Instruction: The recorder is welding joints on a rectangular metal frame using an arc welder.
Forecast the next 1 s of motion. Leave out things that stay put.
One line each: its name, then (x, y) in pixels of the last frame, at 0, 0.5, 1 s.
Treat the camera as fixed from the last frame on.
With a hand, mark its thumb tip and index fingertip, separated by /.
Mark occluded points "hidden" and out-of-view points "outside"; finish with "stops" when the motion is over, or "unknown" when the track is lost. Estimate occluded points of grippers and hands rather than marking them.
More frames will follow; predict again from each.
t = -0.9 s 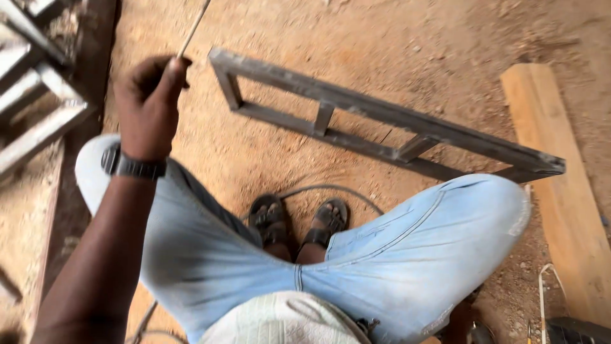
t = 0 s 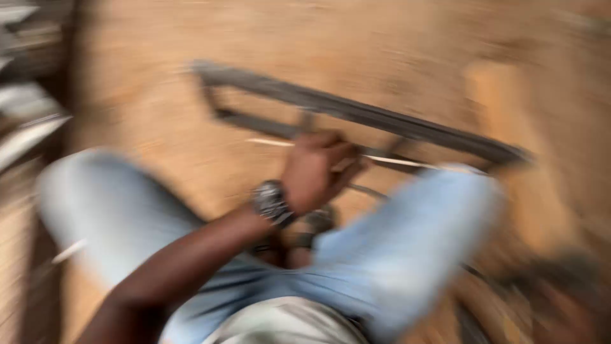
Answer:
thin welding electrode rod: (348, 155) (402, 176) (417, 177)
welding electrode holder clamp: hidden (495, 264) (503, 302)
left hand: (367, 163)/(359, 158) (426, 193)/(412, 182) (413, 183)/(398, 156)
right hand: (462, 274)/(474, 255) (475, 288)/(478, 272) (481, 341)/(477, 295)

